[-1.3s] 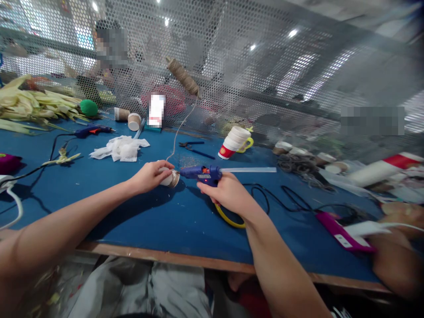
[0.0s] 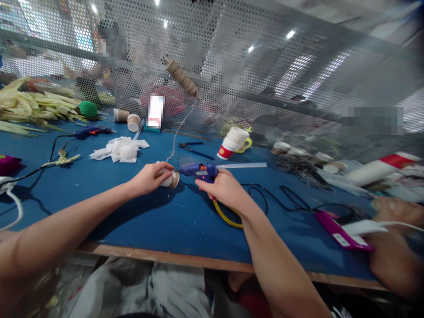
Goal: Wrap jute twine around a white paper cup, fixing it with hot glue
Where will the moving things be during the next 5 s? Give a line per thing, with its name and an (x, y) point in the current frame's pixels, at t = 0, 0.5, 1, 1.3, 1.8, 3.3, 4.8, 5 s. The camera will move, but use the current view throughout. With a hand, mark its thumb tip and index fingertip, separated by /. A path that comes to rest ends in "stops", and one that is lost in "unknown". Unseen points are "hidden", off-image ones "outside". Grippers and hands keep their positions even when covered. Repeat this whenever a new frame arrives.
white paper cup with twine band: (170, 178) (168, 178) (168, 178) (169, 178) (170, 178) (180, 186) stops
blue hot glue gun: (201, 170) (201, 176) (200, 178) (201, 174) (200, 168) hidden (211, 161) (211, 161)
left hand: (171, 173)/(173, 171) (169, 170)/(171, 169) (169, 170)/(170, 170) (170, 170)/(171, 170) (170, 172)/(173, 170) (181, 179)/(185, 171) (181, 186)/(187, 177) (182, 185)/(187, 176)
right hand: (197, 182)/(203, 192) (197, 187)/(204, 197) (198, 188)/(205, 199) (197, 184)/(203, 194) (195, 179)/(201, 187) (194, 159)/(194, 164) (187, 167)/(189, 174) (186, 167)/(188, 176)

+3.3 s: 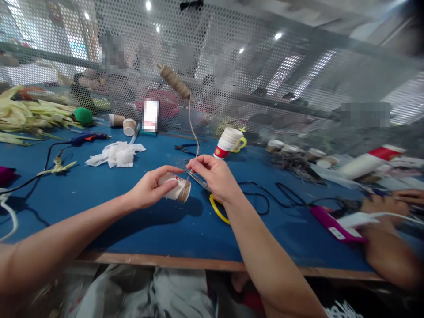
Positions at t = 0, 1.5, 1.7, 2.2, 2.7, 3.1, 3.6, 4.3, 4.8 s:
white paper cup with twine band: (176, 188) (177, 191) (177, 191) (177, 191) (177, 191) (175, 189) (166, 177) stops
left hand: (177, 182)/(181, 173) (177, 188)/(182, 179) (177, 188)/(183, 179) (176, 188)/(183, 179) (177, 187)/(182, 179) (177, 180)/(181, 174) (169, 166)/(169, 163) stops
right hand: (189, 161)/(189, 166) (182, 169)/(185, 177) (181, 170)/(184, 178) (183, 169)/(187, 177) (180, 172)/(184, 178) (178, 173)/(182, 178) (177, 178)/(181, 178) (175, 181)/(180, 182) (175, 184)/(181, 183)

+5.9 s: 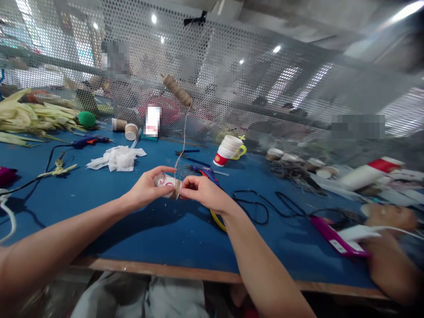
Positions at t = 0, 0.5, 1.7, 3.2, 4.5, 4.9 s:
white paper cup with twine band: (168, 185) (167, 185) (175, 195) (173, 197) (165, 179) (165, 179)
left hand: (177, 188)/(175, 172) (174, 183)/(172, 172) (178, 193)/(182, 190) (180, 192)/(183, 187) (181, 95)/(179, 100) (186, 89)/(185, 93)
right hand: (178, 192)/(182, 193) (176, 189)/(180, 189) (185, 137)/(184, 144) (189, 145)/(188, 142) (201, 146)/(195, 146) (209, 152)/(206, 157)

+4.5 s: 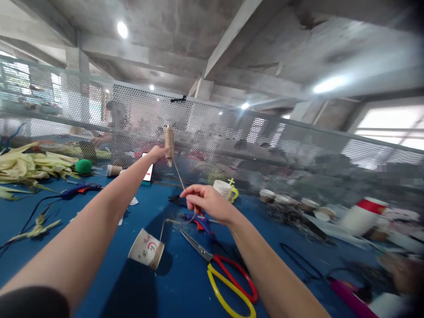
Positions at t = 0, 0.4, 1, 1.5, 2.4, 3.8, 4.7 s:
left hand: (169, 148)/(169, 150) (175, 142)/(174, 144) (177, 141)/(176, 137) (168, 137)/(169, 136) (166, 171)/(161, 174) (158, 240)/(161, 240) (159, 234)/(157, 246)
right hand: (187, 199)/(181, 199) (194, 208)/(192, 212) (191, 177)/(190, 181) (178, 153)/(175, 155) (171, 198)/(165, 200) (165, 257)/(166, 227) (161, 273)/(160, 239)

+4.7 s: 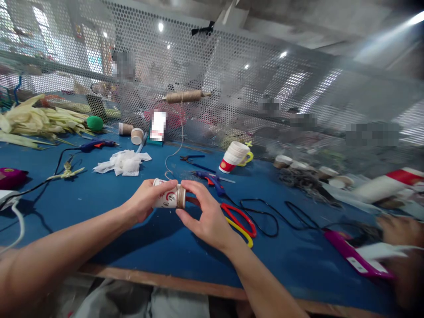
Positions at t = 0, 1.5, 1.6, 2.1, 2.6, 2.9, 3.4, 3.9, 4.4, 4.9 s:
white paper cup with twine band: (170, 194) (166, 194) (165, 193) (164, 186) (164, 192) stops
blue hot glue gun: (211, 179) (213, 175) (214, 167) (205, 185) (200, 191) stops
left hand: (179, 182)/(176, 191) (175, 186)/(171, 190) (174, 185)/(171, 190) (171, 179)/(168, 183) (171, 184)/(168, 189) stops
right hand: (180, 211)/(180, 186) (214, 182)/(214, 182) (215, 178)/(216, 175) (199, 195)/(201, 200) (196, 200)/(207, 213) (197, 201)/(205, 213) (199, 203)/(210, 217) (198, 203)/(209, 216) stops

